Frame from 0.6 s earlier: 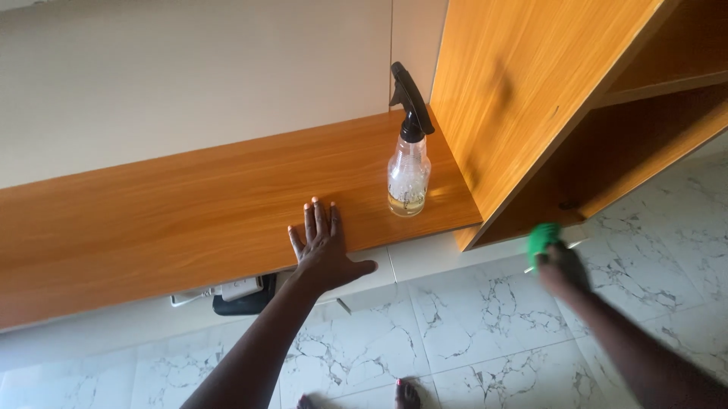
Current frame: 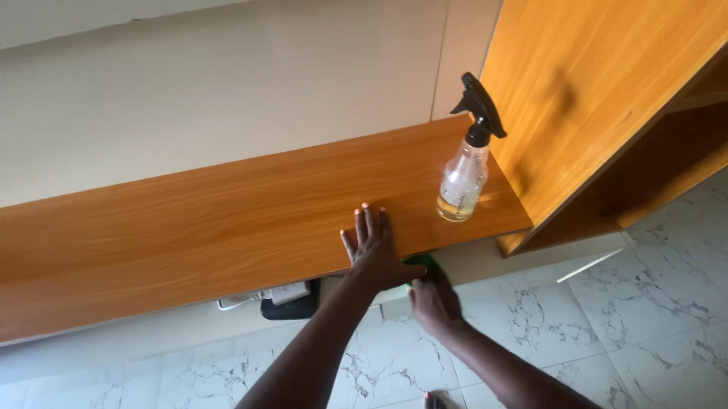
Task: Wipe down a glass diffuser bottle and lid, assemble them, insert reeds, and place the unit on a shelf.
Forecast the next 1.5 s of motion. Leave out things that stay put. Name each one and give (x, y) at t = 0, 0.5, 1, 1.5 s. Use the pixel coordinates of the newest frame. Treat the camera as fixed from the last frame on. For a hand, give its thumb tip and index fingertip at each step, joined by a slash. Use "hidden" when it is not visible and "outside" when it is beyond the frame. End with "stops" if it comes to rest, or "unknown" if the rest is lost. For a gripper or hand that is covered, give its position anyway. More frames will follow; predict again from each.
green cleaning cloth: (422, 267) (480, 245) (406, 263) (420, 264)
left hand: (427, 272)/(379, 209) (374, 262)/(368, 206) (376, 260)/(358, 199) (367, 262)/(348, 202)
right hand: (414, 292)/(418, 283) (482, 256)/(481, 245) (392, 284)/(382, 271) (426, 273)/(414, 250)

